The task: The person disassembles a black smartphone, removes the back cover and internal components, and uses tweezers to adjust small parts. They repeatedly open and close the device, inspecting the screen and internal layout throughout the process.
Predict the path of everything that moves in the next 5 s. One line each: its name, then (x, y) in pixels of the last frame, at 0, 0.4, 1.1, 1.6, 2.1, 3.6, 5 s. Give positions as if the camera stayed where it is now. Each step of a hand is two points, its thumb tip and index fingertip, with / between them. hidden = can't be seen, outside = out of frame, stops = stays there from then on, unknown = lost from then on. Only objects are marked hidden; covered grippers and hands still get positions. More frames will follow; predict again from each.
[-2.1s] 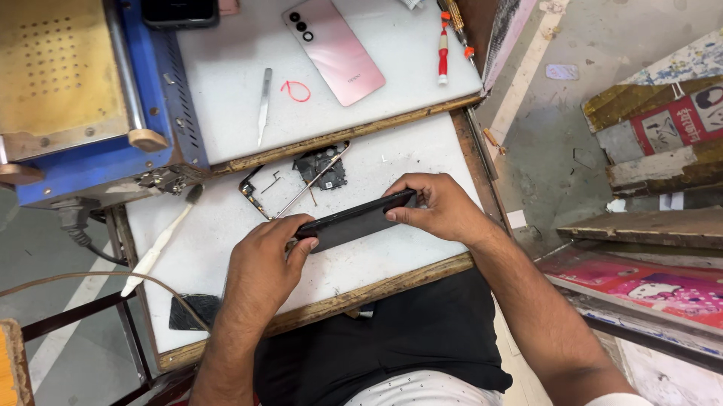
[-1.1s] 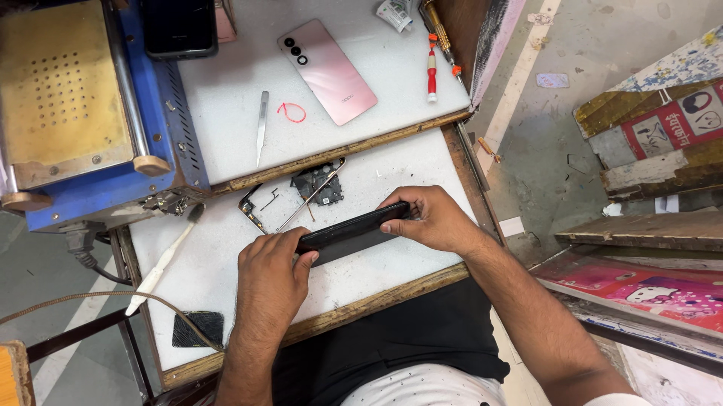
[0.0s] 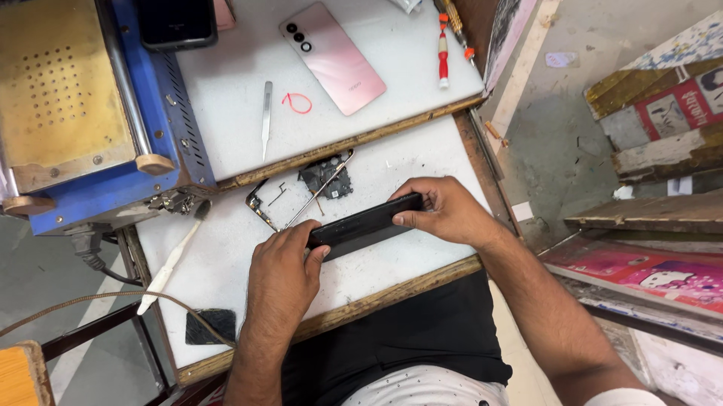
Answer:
black smartphone: (365, 224) (364, 226) (363, 229) (362, 229) (375, 230) (370, 247) (387, 243)
left hand: (329, 252)/(313, 226) (328, 253)/(311, 226) (328, 255)/(311, 223) (324, 262)/(307, 222) (315, 262)/(317, 241) (326, 289)/(321, 276) (403, 274)/(403, 232)
right hand: (393, 223)/(391, 209) (393, 222)/(389, 208) (391, 226)/(387, 211) (390, 225)/(389, 213) (395, 231)/(391, 217) (408, 260)/(403, 235) (421, 239)/(414, 230)

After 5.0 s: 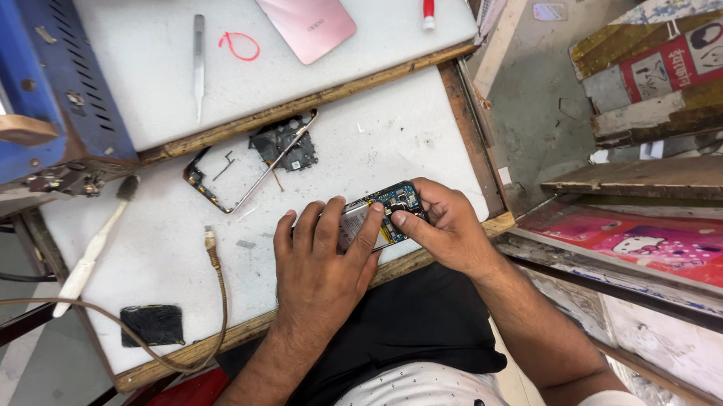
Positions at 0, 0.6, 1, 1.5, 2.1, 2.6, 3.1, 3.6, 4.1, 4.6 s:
black smartphone: (359, 223) (361, 232) (363, 245) (370, 245) (360, 233) (364, 229) (372, 228) (237, 243) (246, 254) (242, 257)
left hand: (378, 257)/(378, 210) (372, 253)/(386, 222) (381, 274)/(379, 242) (390, 247)/(380, 230) (398, 255)/(385, 213) (399, 259)/(386, 210) (407, 264)/(389, 203) (180, 251)/(244, 183) (185, 266)/(254, 191) (179, 272)/(249, 193)
right hand: (399, 217)/(391, 207) (402, 224)/(396, 219) (409, 241)/(400, 226) (402, 242)/(394, 227) (402, 222)/(393, 210) (406, 210)/(392, 202) (452, 203)/(399, 188) (445, 192)/(409, 197) (406, 213)/(384, 209) (408, 208)/(390, 207)

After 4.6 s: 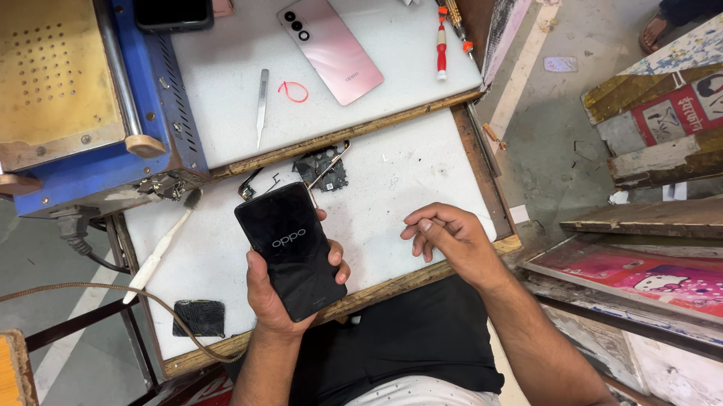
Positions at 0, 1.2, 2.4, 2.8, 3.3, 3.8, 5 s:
black smartphone: (290, 251) (274, 252) (361, 247) (356, 239) (367, 259) (374, 273) (369, 281)
left hand: (247, 257)/(297, 204) (232, 265)/(277, 206) (385, 278)/(367, 226) (383, 272)/(369, 223) (385, 278)/(374, 245) (371, 293)/(360, 277) (259, 263)/(248, 251)
right hand: (423, 223)/(408, 223) (403, 229)/(397, 220) (416, 231)/(385, 222) (401, 241)/(385, 216) (399, 261)/(397, 237) (403, 267)/(407, 256) (401, 269)/(399, 264)

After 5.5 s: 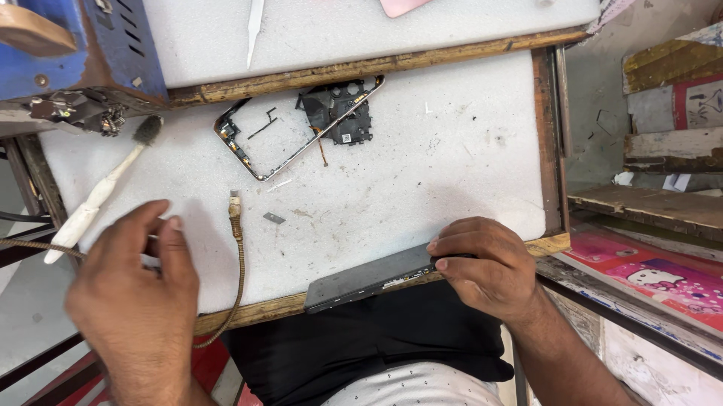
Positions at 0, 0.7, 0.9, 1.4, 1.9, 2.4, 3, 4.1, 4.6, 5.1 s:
metal tweezers: (254, 20) (254, 20) (254, 20) (296, 135) (327, 221) (383, 342) (401, 319) (409, 309) (413, 310) (415, 308)
left hand: (165, 222)/(150, 208) (204, 204)/(188, 178) (269, 45)/(236, 19) (296, 41)/(288, 48) (309, 213)/(306, 193) (403, 343)/(394, 342) (414, 318)/(411, 318) (418, 317)/(414, 320) (422, 315)/(415, 323) (424, 315)/(417, 318)

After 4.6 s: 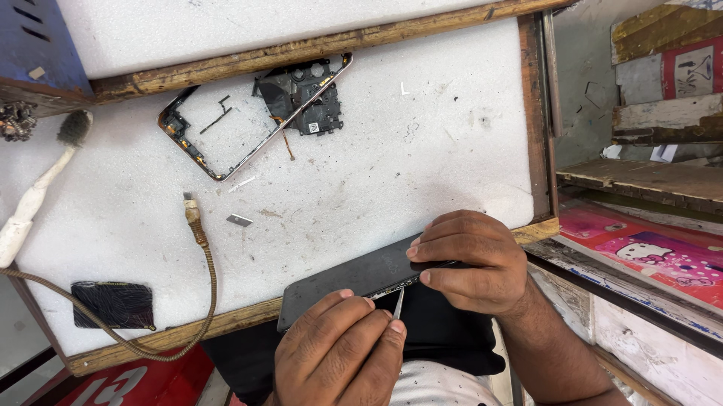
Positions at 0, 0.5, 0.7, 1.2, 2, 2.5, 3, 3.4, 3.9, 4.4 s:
metal tweezers: (396, 316) (398, 314) (397, 315) (392, 339) (392, 332) (388, 342) (388, 343) (388, 343) (376, 343) (371, 344)
left hand: (406, 320)/(399, 330) (408, 320)/(401, 325) (407, 322)/(402, 324) (409, 323)/(402, 323) (407, 320)/(401, 325) (408, 319)/(399, 323) (405, 319)/(399, 318) (406, 319)/(399, 320) (397, 315)/(393, 309) (395, 317)/(389, 306)

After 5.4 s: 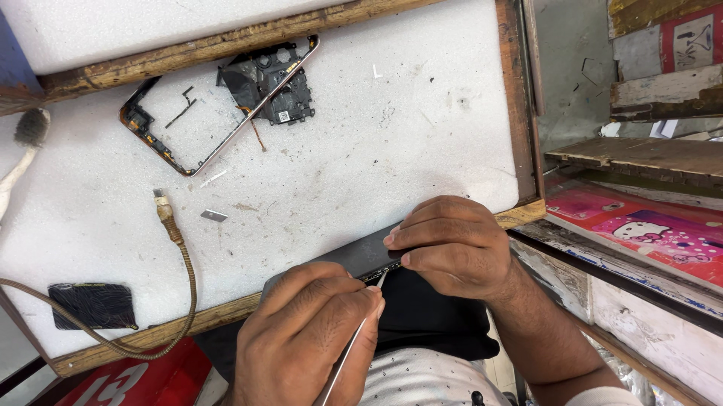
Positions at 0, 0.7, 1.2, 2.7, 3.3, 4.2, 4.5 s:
metal tweezers: (354, 339) (360, 338) (363, 337) (356, 338) (358, 336) (354, 335) (335, 323)
left hand: (377, 309)/(372, 299) (388, 305)/(381, 299) (390, 304)/(381, 291) (392, 305)/(383, 289) (385, 304)/(381, 288) (382, 303)/(379, 288) (373, 291)/(368, 273)

